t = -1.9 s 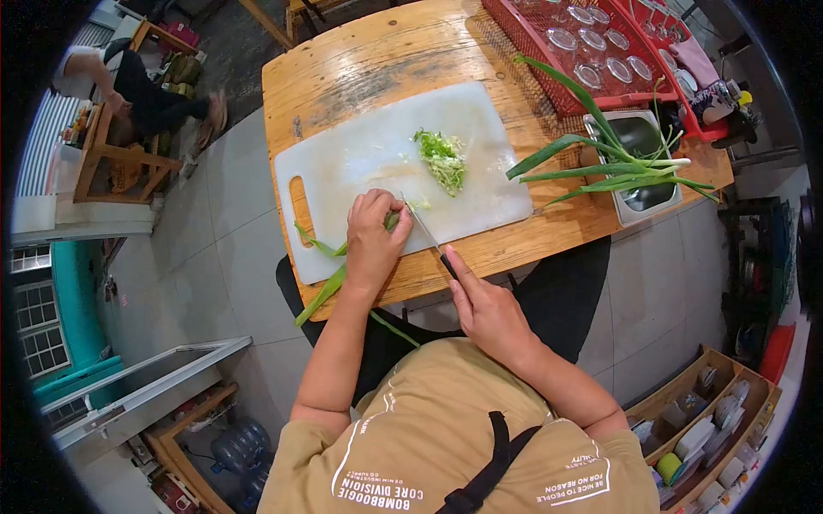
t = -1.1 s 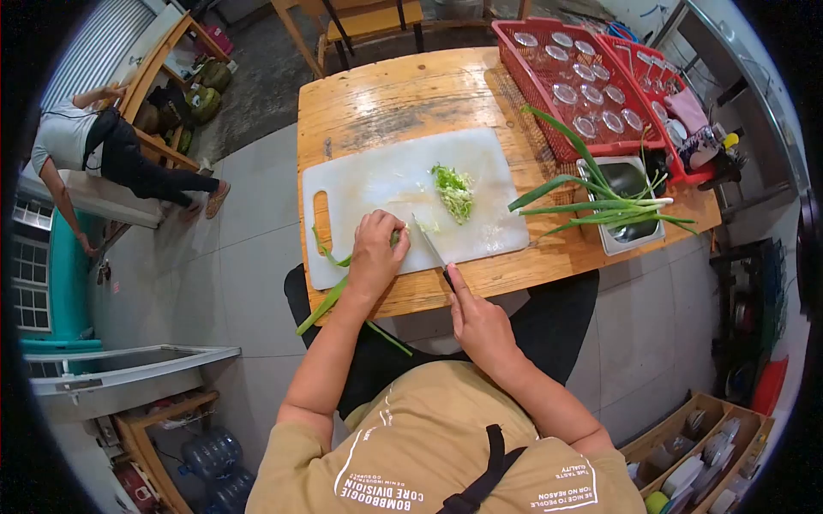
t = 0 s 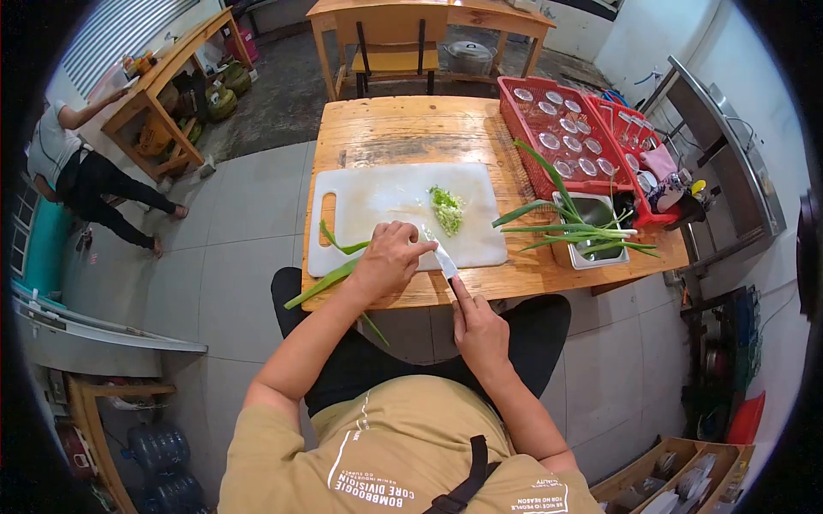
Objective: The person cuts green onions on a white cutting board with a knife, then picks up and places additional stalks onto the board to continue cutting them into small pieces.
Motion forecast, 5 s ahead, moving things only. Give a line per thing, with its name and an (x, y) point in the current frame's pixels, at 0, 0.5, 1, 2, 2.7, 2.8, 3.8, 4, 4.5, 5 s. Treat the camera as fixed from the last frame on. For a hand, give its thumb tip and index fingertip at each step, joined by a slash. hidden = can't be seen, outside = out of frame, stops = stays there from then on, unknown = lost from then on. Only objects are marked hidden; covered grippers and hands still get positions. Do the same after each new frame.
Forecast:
black-handled knife: (447, 267) (450, 274) (453, 269) (441, 257) (439, 264) (437, 261) (433, 258) (437, 267) stops
left hand: (414, 253)/(433, 244) (409, 236)/(423, 229) (416, 237)/(412, 226) (415, 238)/(413, 229) (415, 236)/(413, 229) (415, 236)/(413, 229) (406, 236)/(408, 223) (404, 235)/(406, 221) (403, 235)/(401, 223) (399, 237)/(398, 227)
right hand: (456, 304)/(455, 273) (460, 310)/(461, 278) (464, 302)/(468, 273) (455, 290)/(455, 259) stops

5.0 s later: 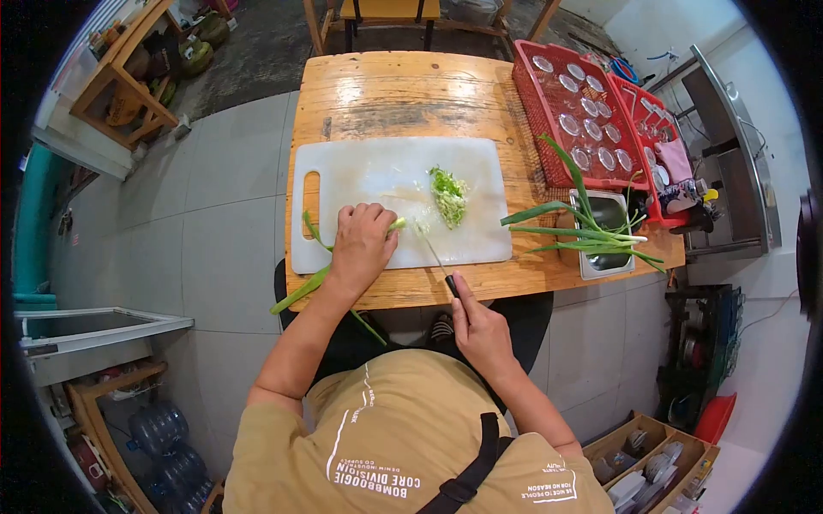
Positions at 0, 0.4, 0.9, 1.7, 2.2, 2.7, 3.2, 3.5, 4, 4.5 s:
black-handled knife: (441, 267) (454, 249) (470, 246) (488, 253) (481, 255) (479, 256) (475, 254) (470, 257) (459, 266) (447, 274)
green onion stalk: (329, 270) (327, 270) (343, 262) (367, 242) (371, 249) (368, 249) (370, 250) (351, 254) (345, 263) (347, 269)
left hand: (394, 231)/(394, 219) (390, 227)/(389, 212) (414, 222)/(417, 208) (433, 204)/(454, 189) (438, 210)/(455, 195) (435, 216)/(437, 211) (422, 219)/(440, 203) (400, 218)/(404, 203) (417, 226)/(414, 216) (416, 230)/(413, 226)
right hand: (454, 301)/(460, 266) (463, 284)/(468, 250) (476, 278)/(481, 245) (492, 289)/(502, 258) (499, 274)/(477, 264) (494, 280)/(478, 269) (491, 282)/(478, 270) (483, 288)/(476, 275) (471, 297)/(471, 279) (457, 305)/(462, 271)

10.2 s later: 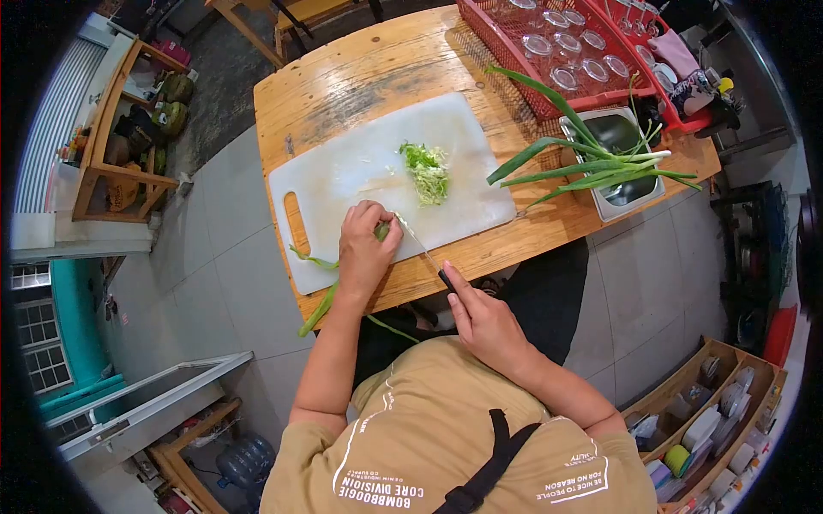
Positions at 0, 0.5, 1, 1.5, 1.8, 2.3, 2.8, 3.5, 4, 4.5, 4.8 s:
left hand: (393, 218)/(384, 217) (393, 218)/(385, 218) (393, 219)/(386, 219) (391, 218)/(383, 217) (391, 218)/(381, 219) (391, 219)/(382, 219) (391, 219)/(383, 219) (391, 220)/(382, 217) (379, 219)/(377, 213) (393, 238)/(411, 219) (395, 232)/(411, 216)
right hand: (451, 299)/(446, 259) (442, 288)/(439, 244) (439, 287)/(437, 245) (443, 293)/(441, 250) (445, 285)/(443, 244) (448, 297)/(444, 256) (444, 296)/(441, 254) (445, 293)/(440, 251) (442, 285)/(436, 245) (452, 286)/(443, 248) (456, 290)/(445, 251)

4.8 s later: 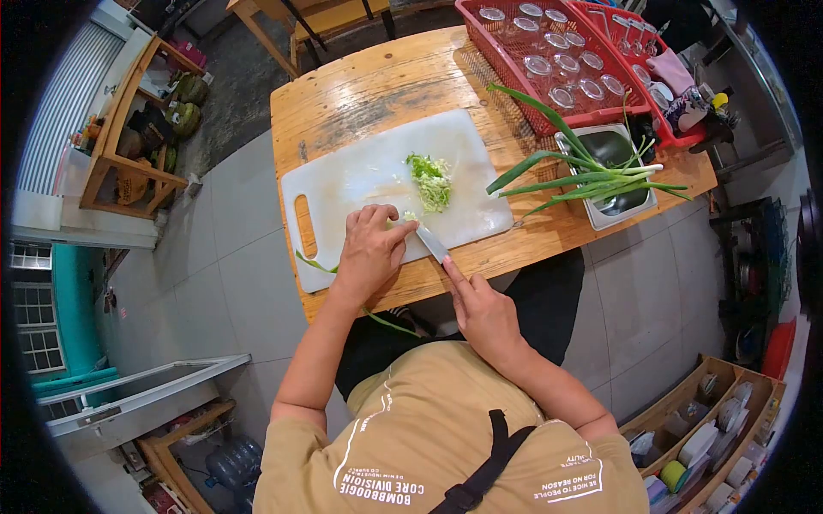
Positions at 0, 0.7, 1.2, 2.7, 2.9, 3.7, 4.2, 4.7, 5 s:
left hand: (399, 236)/(415, 221) (395, 229)/(400, 218) (403, 223)/(398, 211) (404, 223)/(402, 216) (404, 223)/(401, 216) (402, 222)/(400, 216) (393, 224)/(391, 216) stops
right hand: (454, 292)/(445, 254) (467, 303)/(460, 265) (460, 290)/(459, 253) (453, 281)/(452, 244) (451, 280)/(450, 241) (451, 276)/(452, 238) (446, 285)/(445, 247) unknown

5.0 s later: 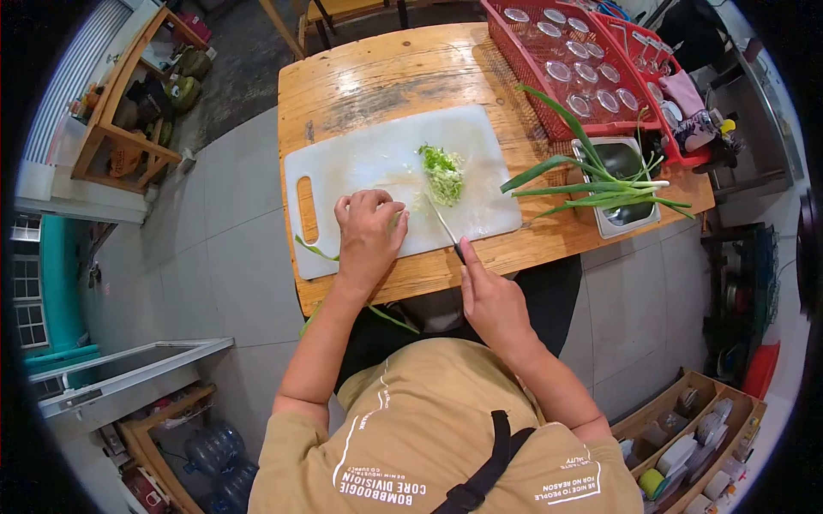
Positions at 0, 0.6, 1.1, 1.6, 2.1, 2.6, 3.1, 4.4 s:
black-handled knife: (453, 238) (452, 236) (459, 233) (459, 220) (473, 230) (476, 238) (473, 230) (461, 242)
green onion stalk: (346, 265) (342, 265) (343, 264) (361, 253) (357, 247) (363, 254) (359, 249) (347, 264)
left hand: (402, 213)/(400, 204) (391, 215)/(388, 205) (394, 213)/(392, 204) (424, 219)/(449, 201) (419, 188)/(433, 171) (430, 205)/(452, 189) (420, 193)/(440, 174) (396, 221)/(393, 209)
right hand: (459, 272)/(463, 233) (459, 270)/(461, 232) (469, 260)/(468, 223) (476, 267)/(468, 227) (487, 267)/(489, 233) (494, 255)/(480, 238) (496, 251)/(480, 234) (475, 271)/(475, 248)

